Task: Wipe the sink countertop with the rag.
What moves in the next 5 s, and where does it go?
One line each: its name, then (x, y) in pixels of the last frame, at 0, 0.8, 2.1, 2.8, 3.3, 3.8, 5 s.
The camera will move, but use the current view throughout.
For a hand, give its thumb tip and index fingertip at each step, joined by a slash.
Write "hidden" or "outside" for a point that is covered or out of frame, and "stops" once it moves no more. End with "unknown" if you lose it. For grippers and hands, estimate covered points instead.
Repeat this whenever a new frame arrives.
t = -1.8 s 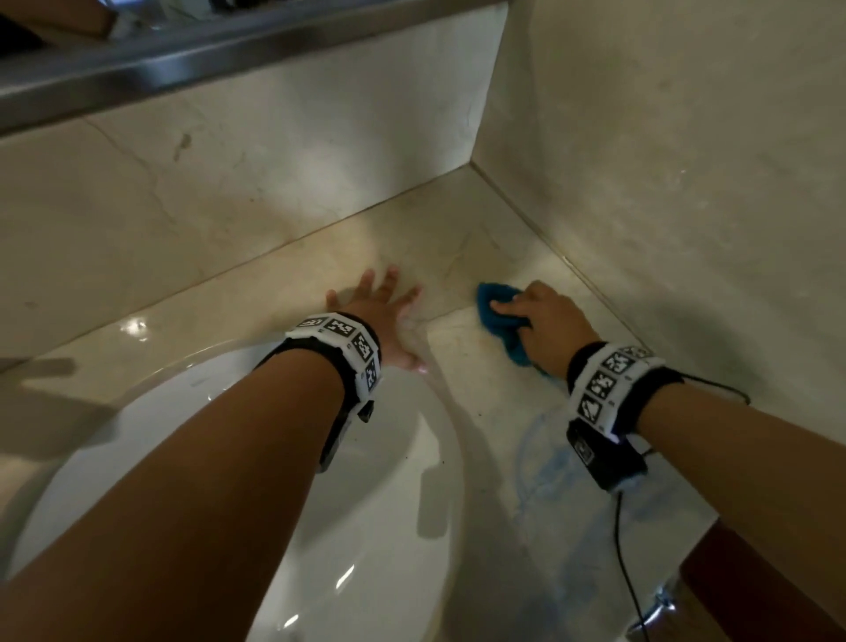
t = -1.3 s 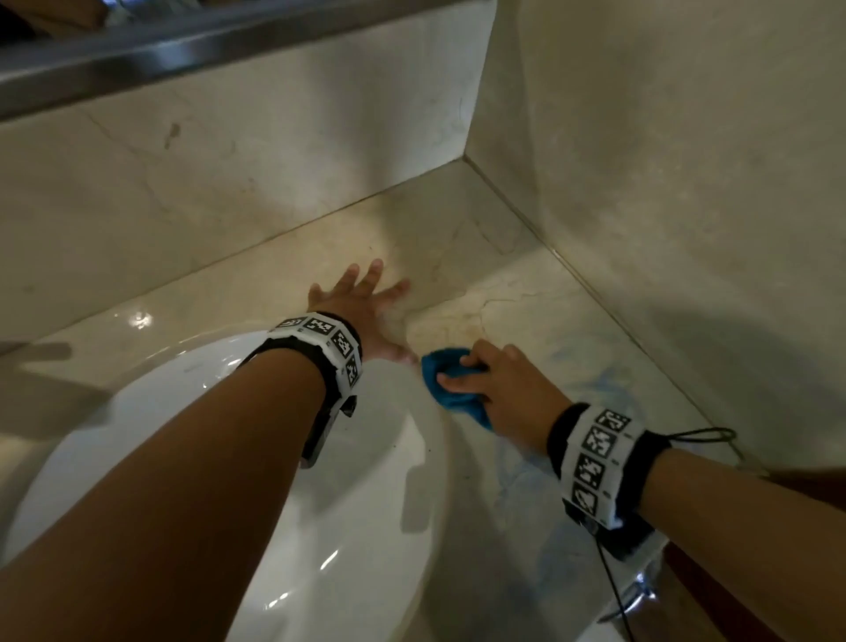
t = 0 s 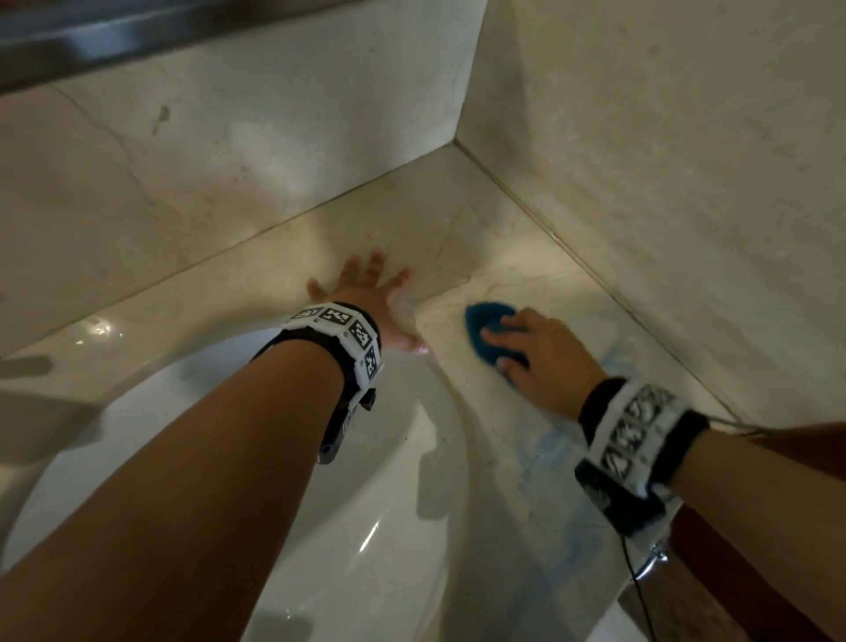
teal rag: (490, 334) (531, 303) (564, 298) (561, 297) (581, 308) (574, 357) (540, 386)
left hand: (425, 352)/(409, 267) (426, 351)/(411, 265) (458, 384)/(458, 290) stops
right hand: (501, 354)/(486, 330) (544, 304)/(528, 285) (580, 298)/(562, 280) (581, 318)/(561, 299) (589, 328)/(582, 307) (610, 357)/(580, 343) (563, 399)/(541, 387)

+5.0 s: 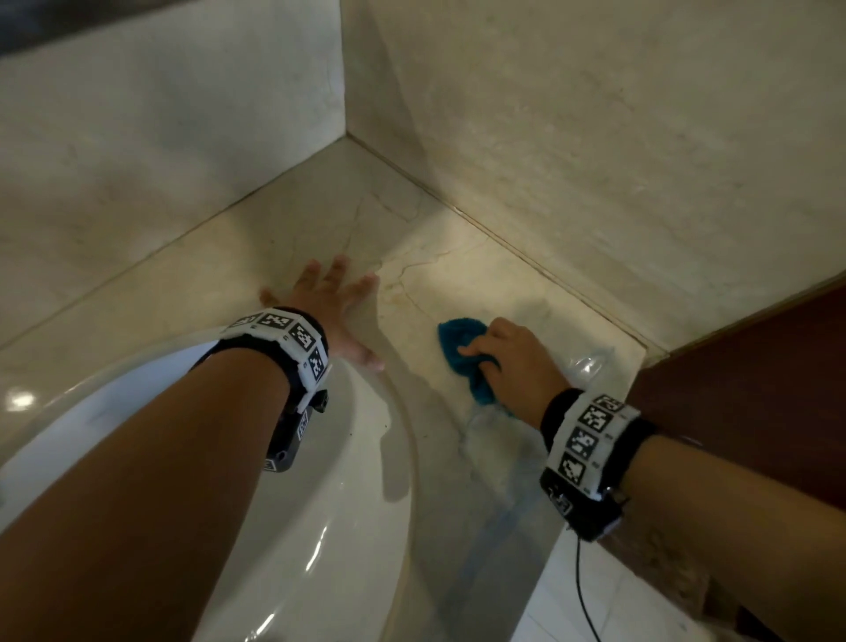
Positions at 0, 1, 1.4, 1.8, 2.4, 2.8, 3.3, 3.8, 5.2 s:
teal rag: (465, 353) (457, 296) (420, 386) (474, 307) (488, 347) (493, 351) (530, 330) (583, 331) (558, 379)
left hand: (381, 370)/(372, 274) (381, 371)/(371, 276) (381, 367)/(373, 275) (380, 369)/(372, 276) (424, 373)/(422, 301) stops
right hand: (487, 360)/(467, 354) (473, 298)/(454, 273) (439, 390)/(433, 394) (488, 305)/(471, 295) (510, 343)/(481, 334) (520, 368)/(494, 353) (547, 344)/(534, 327) (605, 357)/(585, 335) (562, 392)/(550, 365)

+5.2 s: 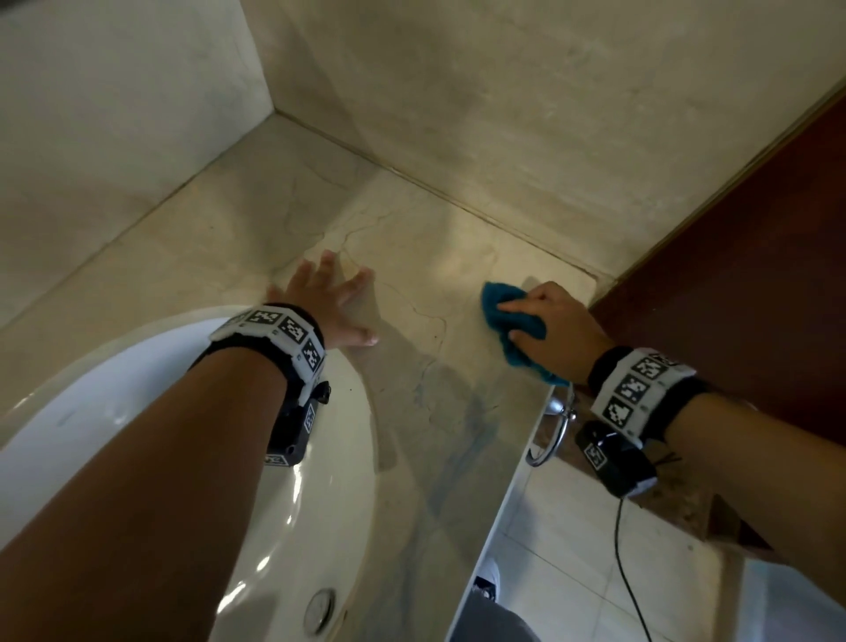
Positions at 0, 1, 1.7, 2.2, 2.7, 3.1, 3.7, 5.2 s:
teal rag: (512, 320) (505, 266) (455, 248) (437, 259) (397, 271) (405, 271) (429, 243) (473, 238)
right hand: (517, 332)/(504, 308) (516, 280)/(498, 260) (441, 245)/(446, 226) (446, 263)/(433, 237) (401, 266)/(404, 247) (400, 287)/(402, 253) (440, 243)/(413, 228) (487, 242)/(464, 226)

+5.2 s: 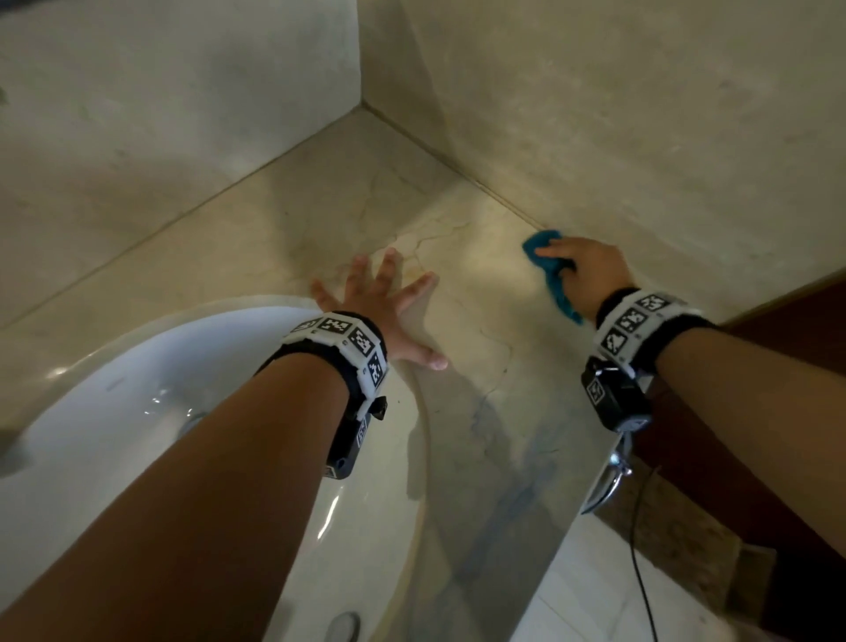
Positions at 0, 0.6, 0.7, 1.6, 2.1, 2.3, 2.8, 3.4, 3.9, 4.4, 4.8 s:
teal rag: (549, 265) (557, 302) (523, 341) (547, 337) (460, 403) (449, 387) (572, 339) (582, 359) (594, 366) (583, 371) (585, 361)
left hand: (447, 366)/(433, 272) (444, 363)/(429, 276) (444, 363)/(433, 282) (438, 375)/(440, 303) (418, 346)/(437, 300) (416, 341)/(437, 299) (455, 385)/(443, 301) stops
right hand: (565, 271)/(541, 250) (563, 309)/(547, 289) (536, 358)/(518, 346) (561, 345)/(541, 325) (485, 422)/(457, 412) (470, 411)/(440, 399) (585, 346)/(563, 321) (598, 371)/(573, 343) (616, 381)/(585, 349) (597, 383)/(575, 356) (598, 372)/(578, 345)

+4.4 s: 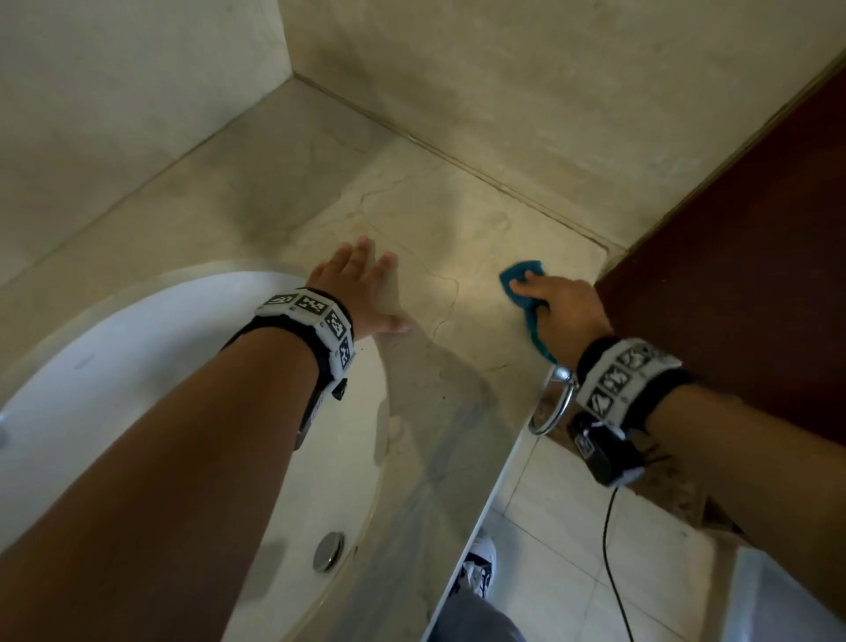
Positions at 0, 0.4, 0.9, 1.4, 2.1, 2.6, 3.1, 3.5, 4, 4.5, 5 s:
teal rag: (526, 297) (527, 286) (549, 275) (466, 348) (476, 399) (443, 332) (429, 369) (521, 298) (514, 330) (537, 315) (531, 306)
left hand: (409, 322)/(391, 248) (409, 322)/(390, 249) (409, 322)/(392, 248) (409, 322)/(391, 248) (410, 319)/(388, 249) (417, 330)/(420, 276) (414, 327)/(423, 276) (420, 328)/(428, 276) (438, 350)/(430, 275) stops
right hand: (539, 304)/(518, 284) (538, 294)/(519, 274) (565, 282)/(537, 255) (493, 352)/(461, 348) (506, 396)/(461, 380) (456, 360)/(436, 351) (455, 387)/(417, 380) (546, 303)/(508, 279) (553, 335)/(504, 324) (554, 329)/(523, 300) (554, 322)/(520, 290)

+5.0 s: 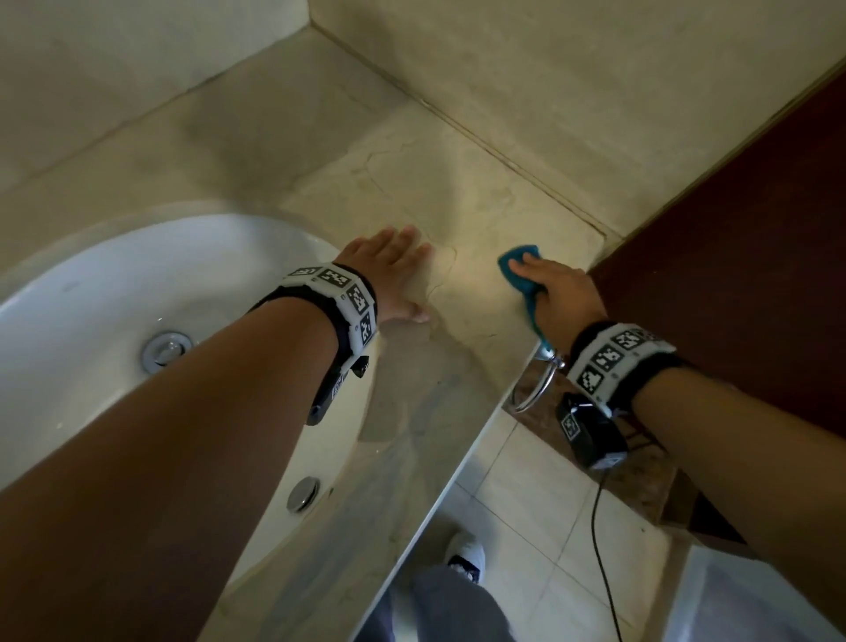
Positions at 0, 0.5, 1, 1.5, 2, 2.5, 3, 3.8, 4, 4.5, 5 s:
teal rag: (525, 282) (460, 328) (459, 320) (453, 325) (424, 389) (399, 434) (405, 466) (391, 464) (465, 364) (359, 482) (388, 444)
left hand: (429, 311)/(428, 239) (428, 338)/(407, 266) (423, 524)/(338, 442) (412, 521)/(333, 445) (421, 514)/(334, 446) (430, 505)/(332, 446) (428, 503)/(333, 445) (427, 517)/(323, 465) (377, 618)/(242, 574) outside/(201, 601) outside/(201, 597)
right hand: (545, 299)/(516, 266) (483, 342)/(449, 316) (484, 342)/(444, 307) (472, 338)/(437, 303) (449, 390)/(399, 370) (430, 436)/(373, 419) (441, 480)/(380, 460) (424, 483)/(365, 450) (488, 382)/(445, 347) (388, 508)/(328, 472) (415, 472)/(357, 433)

